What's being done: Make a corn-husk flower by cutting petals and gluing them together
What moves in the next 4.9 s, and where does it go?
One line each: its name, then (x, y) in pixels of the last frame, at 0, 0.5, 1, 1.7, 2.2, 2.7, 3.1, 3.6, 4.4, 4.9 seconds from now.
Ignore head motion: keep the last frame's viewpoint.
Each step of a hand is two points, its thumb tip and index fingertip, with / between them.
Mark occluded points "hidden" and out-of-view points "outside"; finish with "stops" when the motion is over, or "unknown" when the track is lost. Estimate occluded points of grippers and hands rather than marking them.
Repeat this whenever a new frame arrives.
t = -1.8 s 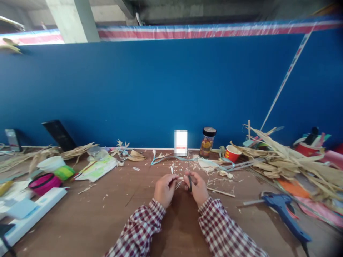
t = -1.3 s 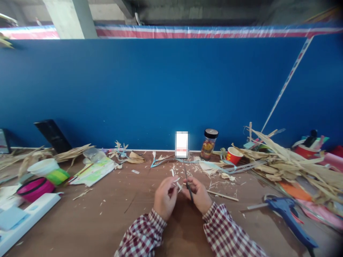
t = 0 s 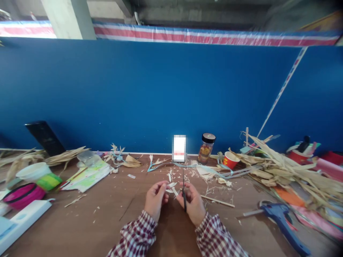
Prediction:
black-handled scissors: (184, 193) (184, 197) (176, 201) (176, 202) (176, 202) (176, 202) (176, 201) (177, 201) stops
small corn-husk petal: (174, 191) (177, 196) (166, 190) (167, 189) stops
left hand: (167, 183)/(167, 182) (178, 193)/(176, 193) (165, 182)/(164, 183) (165, 183)/(165, 183) (166, 183)/(166, 184) (166, 183)/(166, 184) (167, 184)/(167, 184) (167, 183)/(167, 184) (168, 185)/(165, 187) (167, 185)/(165, 188)
right hand: (176, 196)/(180, 184) (177, 196)/(181, 185) (172, 208)/(170, 200) (172, 209)/(169, 199) (172, 208)/(169, 199) (172, 209)/(170, 200) (172, 207)/(170, 198) (172, 206)/(171, 199) (173, 203)/(172, 197) (172, 203)/(172, 196)

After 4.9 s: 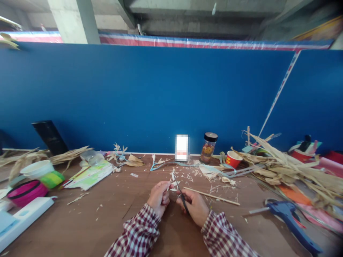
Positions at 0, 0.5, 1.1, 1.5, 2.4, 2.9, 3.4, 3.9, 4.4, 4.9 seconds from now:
black-handled scissors: (182, 196) (181, 197) (180, 198) (180, 199) (180, 199) (180, 199) (180, 199) (180, 199) (184, 195) (187, 188)
left hand: (171, 182)/(169, 185) (171, 181)/(169, 179) (169, 180)/(168, 180) (170, 180)/(169, 181) (171, 180)/(170, 182) (171, 180)/(170, 182) (171, 180)/(170, 183) (171, 180)/(170, 184) (169, 179)/(169, 177) (166, 181)/(167, 179)
right hand: (177, 200)/(176, 194) (177, 203)/(175, 195) (176, 205)/(174, 197) (176, 204)/(174, 196) (175, 204)/(174, 195) (175, 203)/(174, 196) (176, 203)/(174, 196) (176, 203)/(175, 197) (180, 195)/(178, 189) (184, 191)/(187, 186)

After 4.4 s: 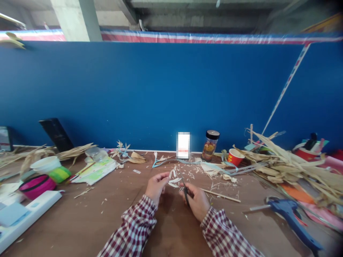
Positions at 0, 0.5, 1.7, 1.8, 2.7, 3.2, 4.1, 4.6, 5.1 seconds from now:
black-handled scissors: (185, 191) (189, 184) (189, 188) (187, 189) (181, 192) stops
small corn-husk petal: (171, 174) (176, 180) hidden hidden hidden hidden hidden hidden hidden
small corn-husk petal: hidden (166, 176) (181, 182) (181, 181) (169, 177) (169, 177) (169, 177) (167, 179) (168, 180)
left hand: (171, 176)/(170, 173) (168, 177)/(169, 175) (183, 188)/(181, 180) (182, 184)/(180, 179) (170, 176)/(170, 177) (171, 177)/(170, 177) (171, 177)/(170, 178) (170, 178)/(166, 182) (171, 179)/(168, 183)
right hand: (181, 191)/(180, 185) (186, 187)/(188, 183) (184, 190)/(185, 182) (183, 191)/(184, 182) (180, 197)/(178, 191) (180, 198)/(176, 195) (179, 198)/(177, 195) (178, 197)/(176, 191) (178, 197)/(176, 191)

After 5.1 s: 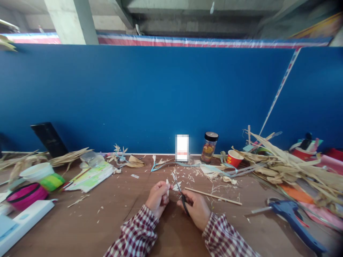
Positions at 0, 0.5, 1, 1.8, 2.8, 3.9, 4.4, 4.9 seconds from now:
left hand: (171, 184)/(167, 188) (169, 183)/(167, 181) (170, 181)/(169, 179) stops

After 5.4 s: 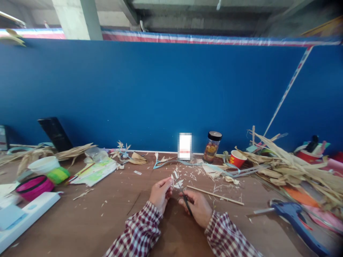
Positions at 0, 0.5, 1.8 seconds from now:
black-handled scissors: (184, 197) (193, 188) (182, 187)
left hand: (174, 180)/(174, 178) (171, 183)/(169, 178) (183, 190)/(187, 192)
right hand: (181, 200)/(179, 195) (193, 195)/(197, 193) (185, 199)/(181, 190)

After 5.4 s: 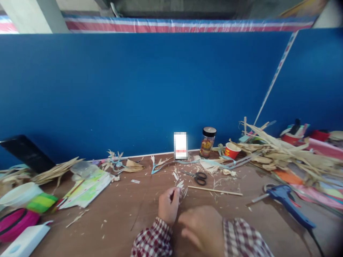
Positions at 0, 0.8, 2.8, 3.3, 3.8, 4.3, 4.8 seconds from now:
left hand: (179, 189)/(183, 191) (174, 186)/(175, 183) unknown
right hand: (186, 212)/(184, 206) (204, 180)/(201, 178) unknown

